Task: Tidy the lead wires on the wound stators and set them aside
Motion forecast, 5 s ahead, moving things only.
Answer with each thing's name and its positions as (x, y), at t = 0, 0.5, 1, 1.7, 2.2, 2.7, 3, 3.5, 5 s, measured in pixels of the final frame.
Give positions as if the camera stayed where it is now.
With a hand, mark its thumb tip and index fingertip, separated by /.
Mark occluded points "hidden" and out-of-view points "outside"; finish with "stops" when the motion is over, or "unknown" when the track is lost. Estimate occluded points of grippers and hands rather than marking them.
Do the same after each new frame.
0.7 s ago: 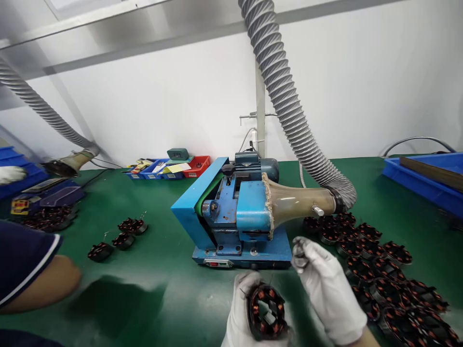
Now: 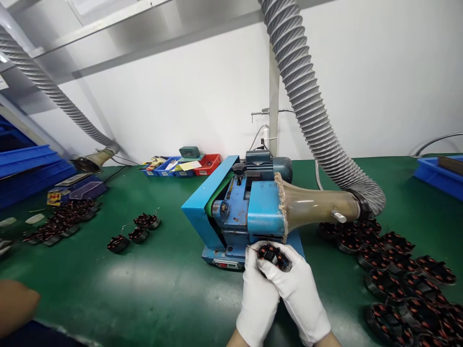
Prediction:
black stator with copper windings: (273, 256) (275, 320) (279, 324) (277, 335) outside outside (286, 334) (264, 258) (147, 238)
left hand: (271, 260)/(268, 246) (285, 340)/(270, 285) (262, 330)/(275, 301) (265, 296)/(284, 310) (281, 327)/(283, 307) outside/(288, 303) outside/(285, 298) (272, 268)/(263, 247) unknown
right hand: (259, 257)/(262, 246) (292, 310)/(285, 299) outside/(273, 303) (313, 301)/(303, 279) (327, 290)/(317, 285) (316, 281)/(307, 270) (308, 257)/(301, 260) (260, 255)/(262, 243) (346, 253)/(347, 246)

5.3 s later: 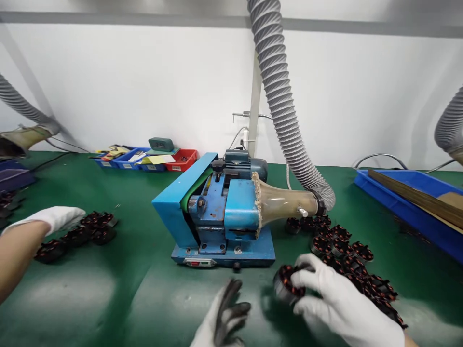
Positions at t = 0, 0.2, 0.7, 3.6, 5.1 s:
black stator with copper windings: (289, 284) (266, 322) (254, 324) (252, 325) (244, 252)
right hand: (295, 293)/(288, 291) outside/(265, 318) (260, 286)/(258, 288) (287, 244)/(283, 244) (237, 248)/(235, 240)

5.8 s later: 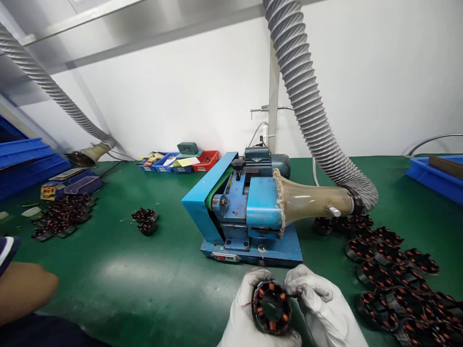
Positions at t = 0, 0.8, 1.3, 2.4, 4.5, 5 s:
black stator with copper windings: (271, 307) (280, 316) (283, 315) (265, 254) (153, 211) (153, 211)
left hand: (286, 330)/(270, 279) (289, 344)/(284, 283) (289, 320)/(288, 284) (273, 260)/(263, 242) unknown
right hand: (302, 284)/(297, 303) (280, 274)/(281, 279) (293, 256)/(295, 273) (260, 254)/(261, 244) (310, 267)/(323, 287) (329, 252)/(323, 266)

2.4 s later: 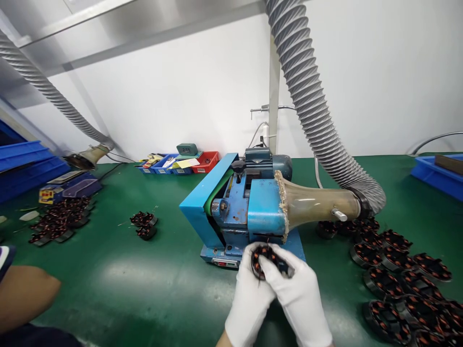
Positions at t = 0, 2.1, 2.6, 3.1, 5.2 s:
black stator with copper windings: (268, 261) (150, 217) stops
black stator with copper windings: hidden hidden hidden (270, 253) (280, 326)
right hand: (261, 262)/(262, 251) (317, 279)/(331, 300) (337, 263)/(331, 278) (258, 246)/(263, 244) (309, 245)/(303, 242)

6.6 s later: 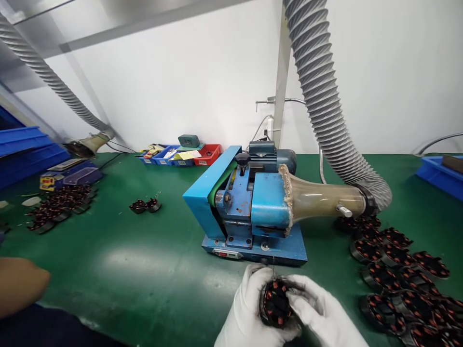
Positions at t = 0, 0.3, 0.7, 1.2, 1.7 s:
black stator with copper windings: (276, 303) (275, 302) (288, 319) (287, 332) (280, 319)
left hand: (290, 327)/(277, 276) (303, 313)/(281, 276) (277, 289)/(291, 285) (296, 336)/(282, 302) (293, 333)/(285, 285)
right hand: (289, 291)/(282, 281) (319, 289)/(304, 279) (302, 311)/(311, 316) (303, 277)/(302, 283) (310, 254)/(305, 252)

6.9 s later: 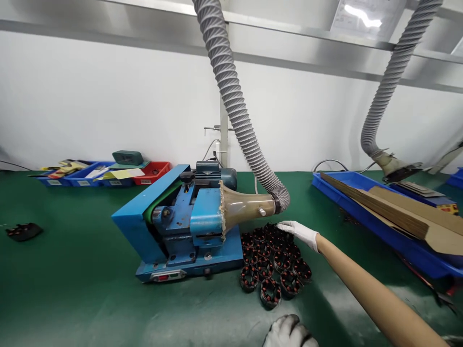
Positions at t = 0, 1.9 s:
right hand: (277, 222)/(275, 219) (351, 322)/(353, 316)

